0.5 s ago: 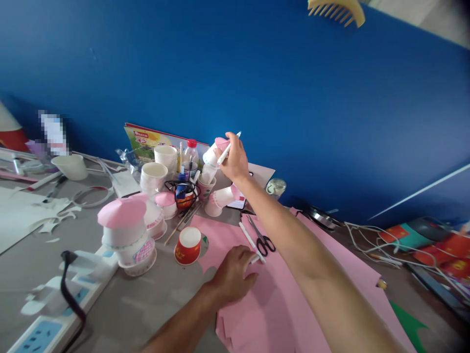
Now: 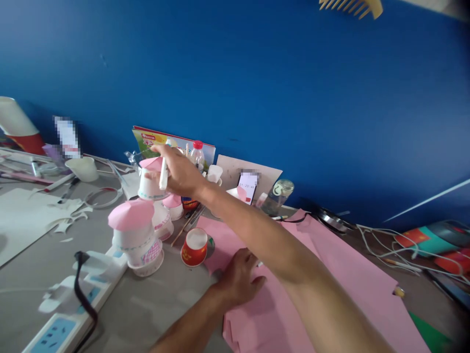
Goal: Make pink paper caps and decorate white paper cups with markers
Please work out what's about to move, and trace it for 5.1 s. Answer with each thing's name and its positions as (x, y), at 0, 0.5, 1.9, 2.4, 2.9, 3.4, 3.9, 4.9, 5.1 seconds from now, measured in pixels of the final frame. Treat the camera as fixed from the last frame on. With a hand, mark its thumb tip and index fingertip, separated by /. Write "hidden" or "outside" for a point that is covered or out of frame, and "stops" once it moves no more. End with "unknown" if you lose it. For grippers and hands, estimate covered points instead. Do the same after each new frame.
larger white cup with pink cap and checked pattern: (152, 178) (137, 186) (140, 189) stops
small white cup with pink cap: (236, 195) (236, 195) (241, 190) (241, 209) stops
small white cup with pink cap and checked pattern: (221, 208) (221, 208) (221, 208) (221, 208) (220, 205) (226, 198) (282, 254) (276, 245) (269, 241)
white marker with teal band: (164, 169) (148, 179) (258, 194) (254, 209) (227, 201) (240, 196) (303, 251) (292, 248) (289, 247)
left hand: (261, 280)/(263, 258) (262, 279)/(266, 267) (258, 274)/(267, 260) (259, 274)/(267, 259) (258, 274)/(267, 261) (259, 269)/(268, 260) (253, 243)/(267, 239) (264, 252)/(257, 236) (260, 250)/(254, 232)
right hand: (145, 170)/(149, 147) (126, 194)/(130, 168) (248, 196)/(251, 175) (249, 212)/(246, 194) (223, 206)/(223, 191) (230, 198)/(231, 179) (287, 256)/(277, 227) (278, 249)/(274, 228) (274, 243)/(279, 225)

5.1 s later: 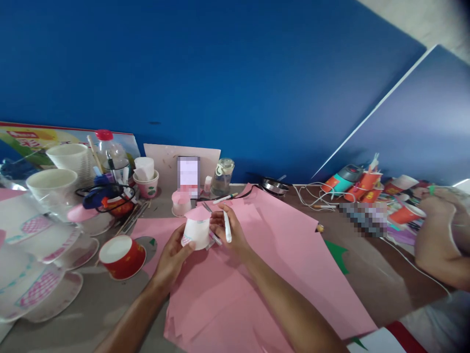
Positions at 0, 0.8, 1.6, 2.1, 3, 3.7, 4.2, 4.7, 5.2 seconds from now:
small white cup with pink cap and checked pattern: (197, 228) (187, 221) (188, 222) (189, 222) (180, 232) (183, 236) (180, 235) stops
white marker with teal band: (227, 226) (224, 227) (219, 223) (212, 254) (228, 228) (220, 241) (217, 251) (220, 243) (205, 252)
white cap of teal marker: (210, 246) (210, 246) (210, 246) hidden hidden (207, 231) (204, 241) (153, 242) (178, 242)
left hand: (195, 239)/(193, 222) (183, 229)/(187, 220) (182, 228)/(188, 219) (190, 232)/(187, 223) (184, 242)/(172, 218) (190, 249)/(189, 232) (197, 253)/(204, 246) (169, 238)/(163, 225) (176, 234)/(167, 218)
right hand: (211, 227)/(217, 207) (221, 227)/(219, 208) (223, 225)/(218, 209) (210, 250)/(203, 247) (219, 222)/(220, 216) (212, 235)/(209, 227) (207, 243)/(202, 233) (208, 237)/(206, 226) (202, 244)/(197, 236)

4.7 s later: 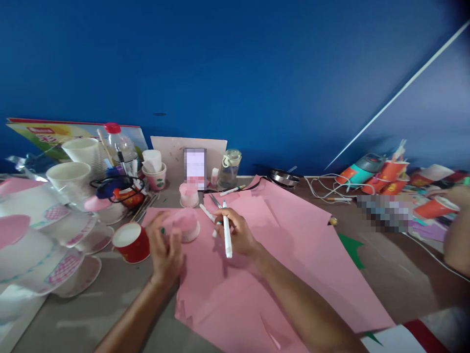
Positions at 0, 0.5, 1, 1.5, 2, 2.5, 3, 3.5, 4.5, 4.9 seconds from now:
white marker with teal band: (227, 232) (213, 241) (215, 237) (223, 240) (242, 218) (235, 228) (230, 239) (227, 244) (229, 259) (223, 259)
white cap of teal marker: (162, 230) (186, 231) (206, 231) (205, 231) (189, 228) (185, 231) (187, 233) (194, 239) (198, 246) (192, 238)
left hand: (177, 227)/(171, 215) (184, 223)/(174, 208) (196, 234)/(192, 221) (197, 237)/(200, 223) (186, 232)/(186, 227) (177, 232)/(185, 228) (178, 233)/(186, 228) (186, 240)/(195, 236) (200, 256)/(208, 239) (193, 251)/(194, 226)
right hand: (215, 227)/(212, 216) (209, 234)/(204, 226) (210, 231)/(206, 222) (210, 233)/(204, 224) (231, 215)/(213, 209) (230, 220)/(208, 222) (213, 236)/(212, 235) (213, 238)/(205, 236) (217, 253)/(198, 240) (209, 256)/(195, 239)

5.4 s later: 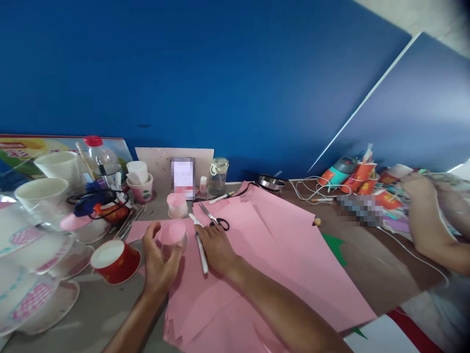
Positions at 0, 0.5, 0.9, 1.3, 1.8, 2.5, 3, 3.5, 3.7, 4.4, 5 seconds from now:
small white cup with pink cap and checked pattern: (173, 236) (175, 234) (173, 234) (169, 238) (169, 238) (169, 238) (169, 238) (176, 240) (178, 238) (180, 234) (178, 227)
white marker with teal band: (201, 250) (194, 257) stops
white marker with pink band: (195, 220) (198, 226) (202, 209) (136, 255) (127, 248) (109, 245) hidden (216, 232) (203, 236) (201, 235) hidden
left hand: (178, 240)/(160, 221) (183, 238)/(165, 221) (181, 238)/(163, 220) (168, 243)/(172, 236) (168, 240)/(173, 238) (146, 234)/(151, 235) (177, 251)/(180, 255) (186, 244)/(167, 214) (187, 246)/(168, 215) (179, 232)/(187, 223) (175, 231)/(183, 223)
right hand: (204, 240)/(195, 227) (207, 236)/(207, 234) (214, 221)/(209, 221) (188, 248)/(184, 257) (182, 253)/(186, 263) (208, 229)/(208, 233) (174, 265)/(180, 264) (215, 217)/(210, 212) (202, 230)/(200, 220) (190, 242)/(196, 221) (217, 237)/(201, 227)

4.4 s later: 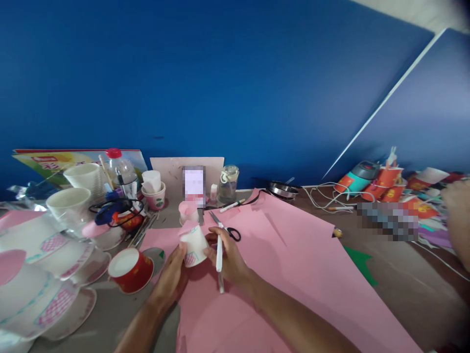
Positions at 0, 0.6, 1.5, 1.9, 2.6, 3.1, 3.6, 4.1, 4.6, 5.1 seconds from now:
white marker with pink band: (220, 251) (237, 253) (233, 259) (232, 260) (231, 260) (238, 254) (234, 256) stops
right hand: (203, 252)/(208, 230) (231, 248)/(214, 237) (213, 252)/(207, 255) (212, 252)/(206, 256) (212, 252)/(206, 257) (219, 247)/(213, 251) (215, 249)/(210, 253) stops

